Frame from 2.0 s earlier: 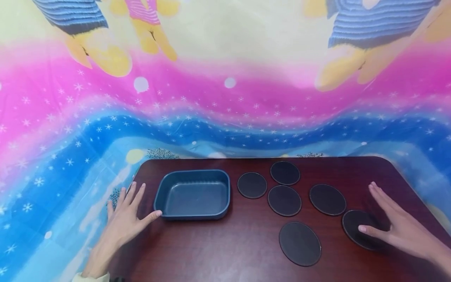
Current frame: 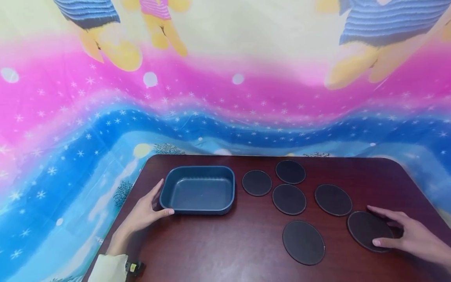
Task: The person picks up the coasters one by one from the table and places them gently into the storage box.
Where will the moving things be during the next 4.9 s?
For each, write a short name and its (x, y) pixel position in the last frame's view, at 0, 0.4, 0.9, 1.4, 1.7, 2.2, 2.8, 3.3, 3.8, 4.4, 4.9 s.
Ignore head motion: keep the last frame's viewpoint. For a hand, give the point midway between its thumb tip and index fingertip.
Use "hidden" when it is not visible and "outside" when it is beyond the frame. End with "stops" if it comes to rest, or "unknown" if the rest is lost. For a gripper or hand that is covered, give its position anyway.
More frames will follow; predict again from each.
round dark brown coaster: (371, 231) (371, 231) (371, 229) (372, 230) (372, 230) (364, 219) (345, 200) (333, 198) (320, 194) (302, 192) (294, 191)
right hand: (373, 222) (371, 228) (373, 222) (376, 217) (376, 215) (371, 205) (357, 193) (343, 189) (330, 185) (311, 182) (303, 180)

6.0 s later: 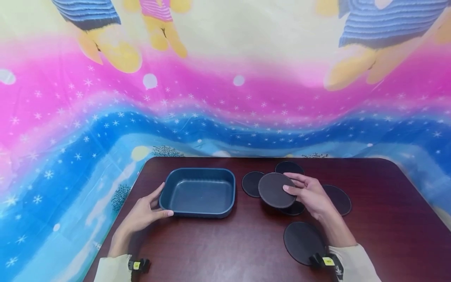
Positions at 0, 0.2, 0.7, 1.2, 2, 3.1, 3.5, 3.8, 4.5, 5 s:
round dark brown coaster: (277, 190) (273, 190) (264, 189) (253, 190) (237, 188) (221, 187) (217, 188) (215, 190) stops
right hand: (287, 179) (282, 179) (273, 179) (261, 180) (245, 178) (228, 177) (224, 178) (221, 179) (219, 181) (218, 181)

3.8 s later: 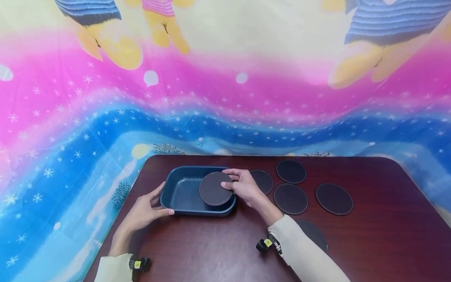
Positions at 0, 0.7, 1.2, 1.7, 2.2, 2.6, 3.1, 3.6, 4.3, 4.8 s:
right hand: (223, 178) (220, 180) (220, 180) (219, 181) (220, 178) (236, 178) (265, 186) (293, 200) (315, 222) (310, 239)

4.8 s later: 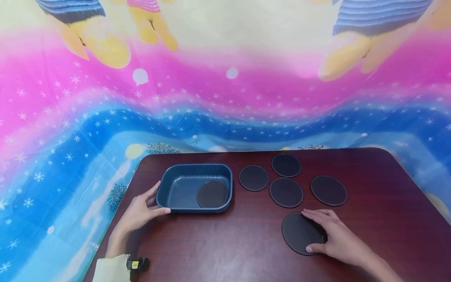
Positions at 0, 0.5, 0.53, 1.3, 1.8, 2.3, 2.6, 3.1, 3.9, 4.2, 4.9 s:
round dark brown coaster: (302, 234) (302, 235) (302, 235) (302, 230) (301, 228) (297, 221) (295, 215) (293, 208) (288, 199) (286, 197) (281, 194)
right hand: (305, 231) (305, 226) (306, 226) (307, 219) (306, 217) (305, 210) (304, 204) (304, 197) (299, 190) (297, 188) (293, 184)

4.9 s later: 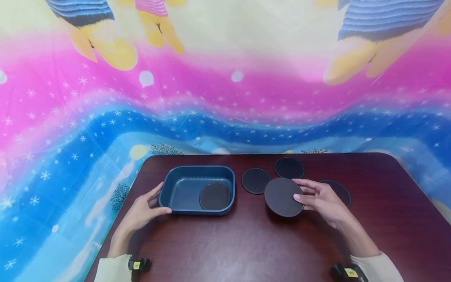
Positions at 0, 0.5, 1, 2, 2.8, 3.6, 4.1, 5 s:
round dark brown coaster: (284, 197) (282, 196) (275, 192) (261, 189) (248, 188) (234, 186) (226, 185) (215, 186)
right hand: (296, 188) (294, 186) (287, 184) (272, 180) (259, 179) (244, 178) (236, 177) (225, 177)

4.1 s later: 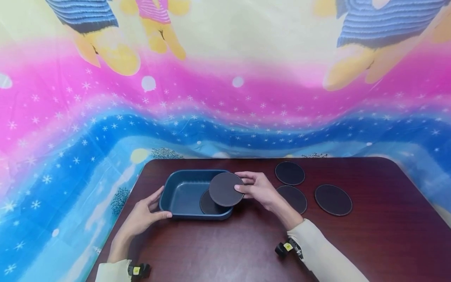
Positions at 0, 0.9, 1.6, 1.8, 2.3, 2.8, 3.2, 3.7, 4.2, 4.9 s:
round dark brown coaster: (227, 189) (216, 190) (212, 191) (212, 191) (212, 193) (215, 195) (217, 198) stops
right hand: (236, 181) (225, 181) (221, 182) (220, 182) (220, 184) (219, 183) (229, 177) (275, 181) (315, 183) (338, 193)

